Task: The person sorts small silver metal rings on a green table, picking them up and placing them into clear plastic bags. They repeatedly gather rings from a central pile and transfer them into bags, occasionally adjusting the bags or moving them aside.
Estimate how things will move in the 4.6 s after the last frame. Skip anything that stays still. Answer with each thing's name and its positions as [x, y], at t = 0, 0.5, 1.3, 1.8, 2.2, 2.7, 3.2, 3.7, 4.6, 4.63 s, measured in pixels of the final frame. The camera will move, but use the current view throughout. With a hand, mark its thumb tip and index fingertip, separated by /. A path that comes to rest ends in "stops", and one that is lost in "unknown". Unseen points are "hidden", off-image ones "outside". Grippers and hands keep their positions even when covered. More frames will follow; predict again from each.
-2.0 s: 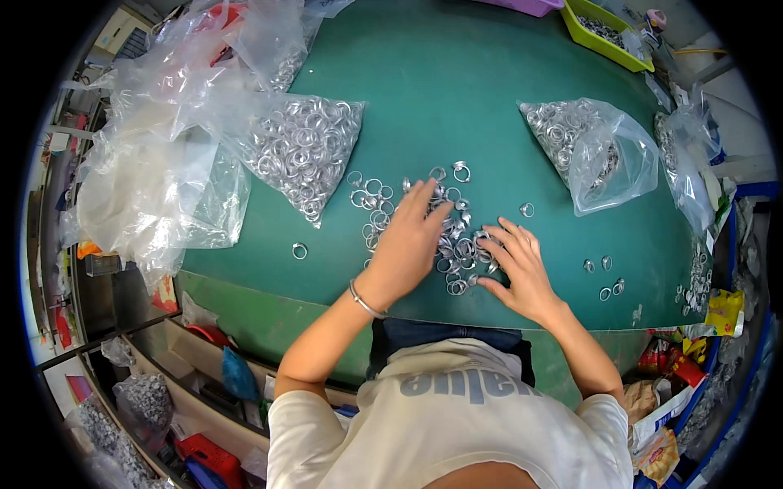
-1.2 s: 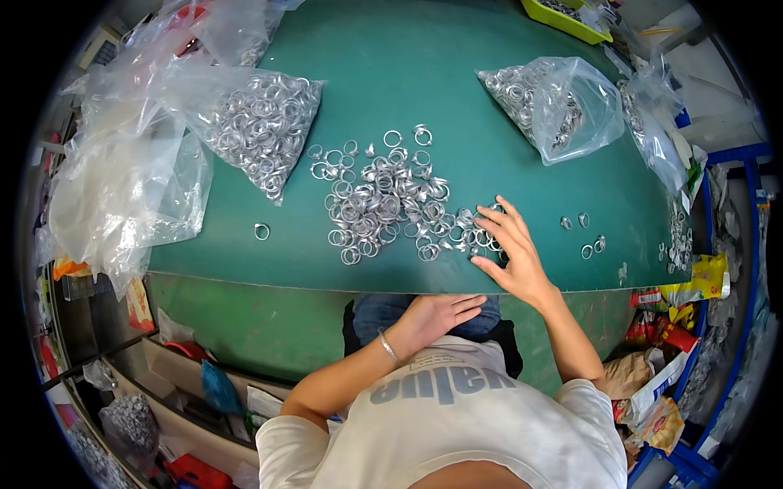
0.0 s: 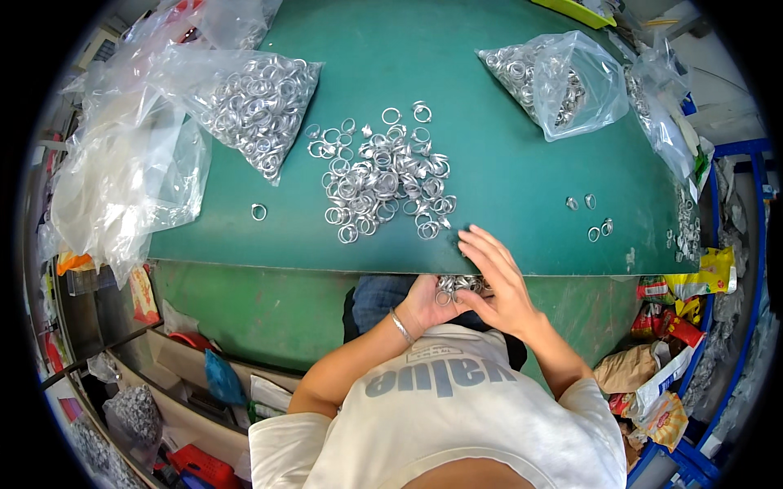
handful of silver rings: [456, 289] [441, 297] [567, 86] hidden hidden hidden hidden hidden hidden hidden
handful of silver rings: hidden hidden hidden [432, 203] [437, 212] [446, 220] [445, 233] [443, 284] [442, 293] [442, 294]
left hand: [442, 253]/[471, 256] [448, 275]/[469, 277] [565, 58]/[564, 46] [463, 305]/[479, 303] [440, 279]/[466, 277] [428, 268]/[462, 270] [424, 249]/[469, 265] [432, 247]/[474, 263] [441, 262]/[469, 271] [443, 264]/[469, 272]
right hand: [461, 294]/[462, 255] [498, 268]/[501, 248] [553, 143]/[552, 137] [434, 229]/[423, 185] [434, 248]/[428, 202] [433, 242]/[430, 213] [441, 256]/[434, 234] [446, 310]/[434, 300] [489, 233]/[481, 217] [491, 232]/[482, 217]

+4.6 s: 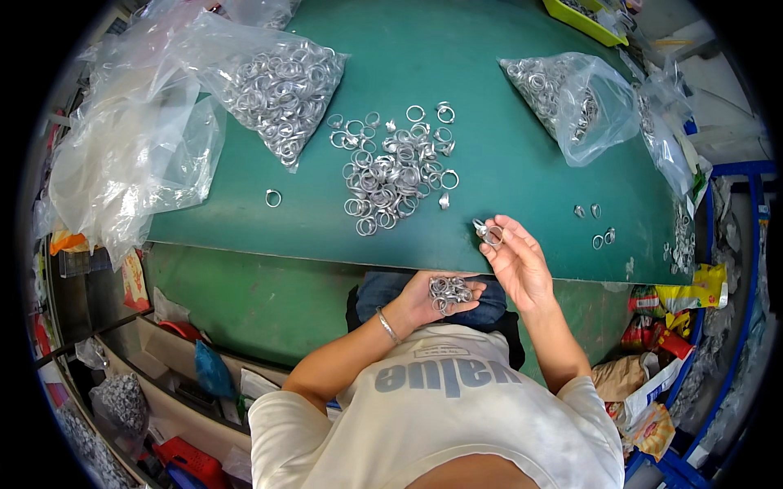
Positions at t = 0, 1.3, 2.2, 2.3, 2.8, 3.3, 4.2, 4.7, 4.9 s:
handful of silver rings: [449, 292] [449, 325] [446, 329] [446, 329] [444, 329] [439, 326] [580, 148] hidden hidden
single silver ring: hidden [425, 195] [524, 286] [528, 290] [525, 284] [590, 232] hidden hidden hidden
left hand: [451, 263]/[476, 272] [461, 297]/[475, 313] [459, 304]/[471, 317] [459, 305]/[470, 318] [456, 303]/[467, 317] [451, 301]/[460, 314] [586, 116]/[596, 118] [578, 91]/[578, 71] [599, 156]/[609, 135]
right hand: [504, 233]/[496, 219] [430, 205]/[432, 197] [512, 300]/[534, 280] [514, 303]/[537, 284] [515, 292]/[533, 270] [586, 234]/[595, 224] [586, 147]/[605, 147] [582, 139]/[586, 124] [592, 153]/[604, 144]

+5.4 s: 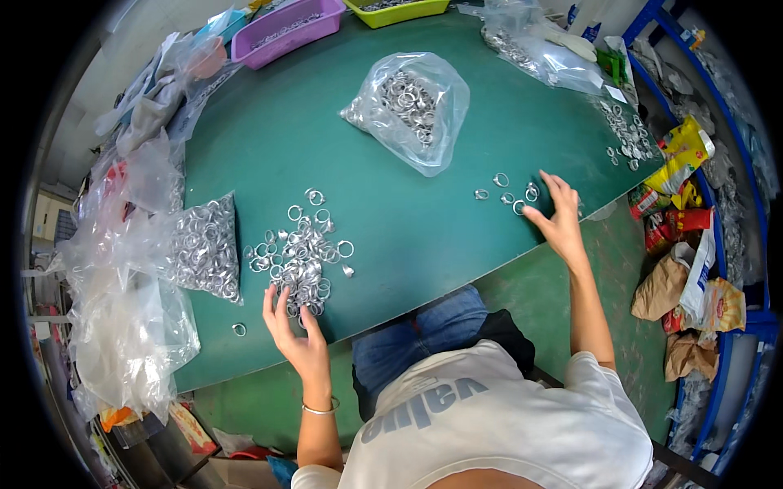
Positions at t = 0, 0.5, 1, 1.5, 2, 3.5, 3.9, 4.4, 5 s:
small bunch of silver rings: [509, 194] [504, 193] [495, 245] [477, 299] [160, 301] hidden hidden hidden hidden
left hand: [305, 309]/[292, 287] [461, 322]/[470, 312] [481, 257]/[513, 263] [488, 272]/[501, 275] [157, 279]/[162, 280] [153, 226]/[158, 216] [253, 330]/[236, 310] [354, 289]/[310, 266] [343, 254]/[328, 230]
right hand: [526, 210]/[541, 176] [491, 204]/[494, 171] [481, 260]/[469, 228] [481, 312]/[477, 306] [450, 259]/[441, 257] [451, 259]/[441, 253] [344, 238]/[326, 199] [352, 269]/[330, 238] [392, 246]/[375, 194]

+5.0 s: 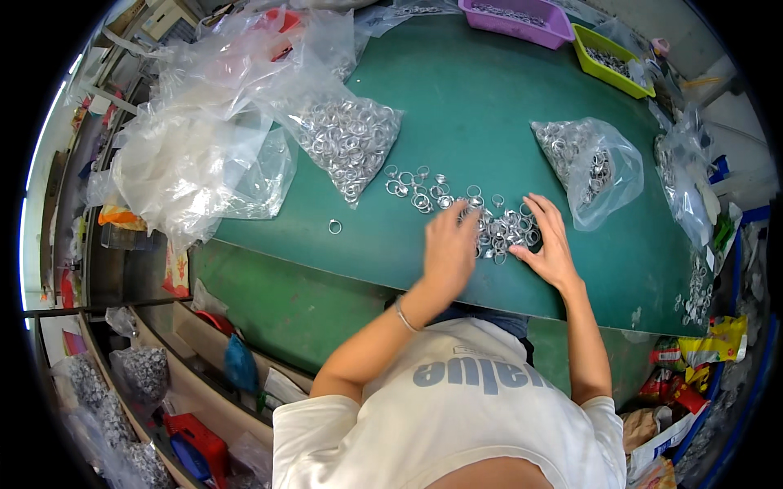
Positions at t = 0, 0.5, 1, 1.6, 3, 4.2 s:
single silver ring: hidden [449, 168] [460, 217] [429, 231] hidden hidden
handful of silver rings: hidden hidden hidden [509, 241] [509, 288] [480, 316]
left hand: [470, 229]/[474, 204] [444, 173]/[449, 170] [457, 217]/[469, 215] [420, 224]/[419, 219] [480, 283]/[516, 300] [481, 295]/[496, 300]
right hand: [509, 250]/[524, 205] [500, 268]/[509, 222] unknown

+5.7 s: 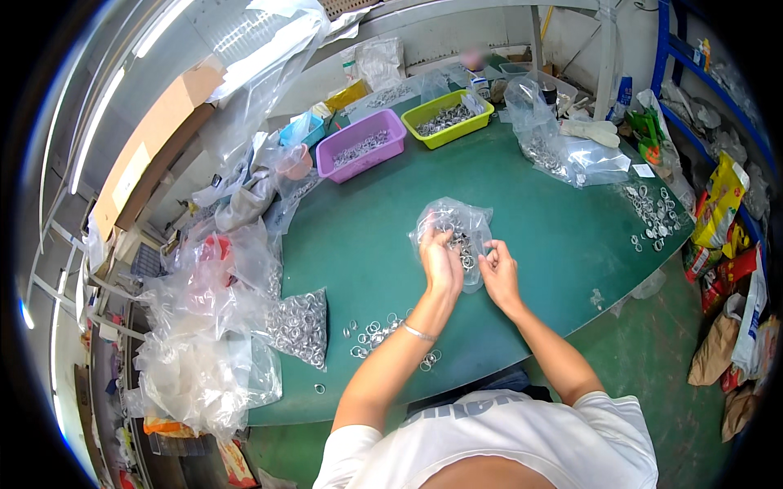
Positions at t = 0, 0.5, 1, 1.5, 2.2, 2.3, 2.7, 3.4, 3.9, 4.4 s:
handful of silver rings: hidden hidden [431, 347] [446, 348] [453, 404] [456, 405] [450, 409] [447, 239] hidden hidden
left hand: [446, 230]/[435, 211] [406, 367]/[371, 347] [430, 371]/[418, 341] [456, 399]/[469, 388] [453, 387]/[466, 384] [449, 393]/[458, 391] [451, 392]/[462, 393] [437, 235]/[429, 222] [419, 275]/[414, 246] [386, 294]/[375, 265]
right hand: [477, 257]/[485, 243] [431, 346]/[422, 324] [433, 363]/[420, 341] [444, 365]/[432, 345] [455, 418]/[448, 409] [442, 395]/[434, 380] [447, 347]/[444, 330] [447, 377]/[434, 366] outside outside

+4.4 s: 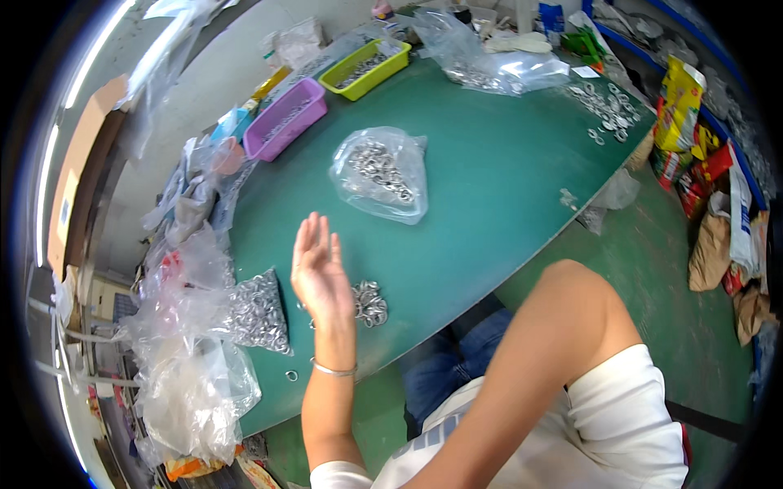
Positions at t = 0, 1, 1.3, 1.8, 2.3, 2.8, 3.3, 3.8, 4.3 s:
handful of silver rings: hidden [368, 306] [372, 310] [394, 312] [418, 336] [438, 350] [423, 276] hidden hidden
left hand: [319, 244]/[304, 219] [348, 310]/[335, 292] [362, 329]/[352, 307] [437, 361]/[451, 348] [401, 342]/[423, 327] [432, 338]/[456, 329] [410, 263]/[423, 250] [394, 234]/[392, 207] [403, 345]/[394, 328]
right hand: outside [376, 325]/[350, 292] [387, 331]/[358, 296] [402, 327]/[387, 313] [433, 357]/[420, 347] [448, 381]/[434, 378] [454, 292]/[450, 270] [457, 289]/[450, 264] [322, 296]/[310, 284]

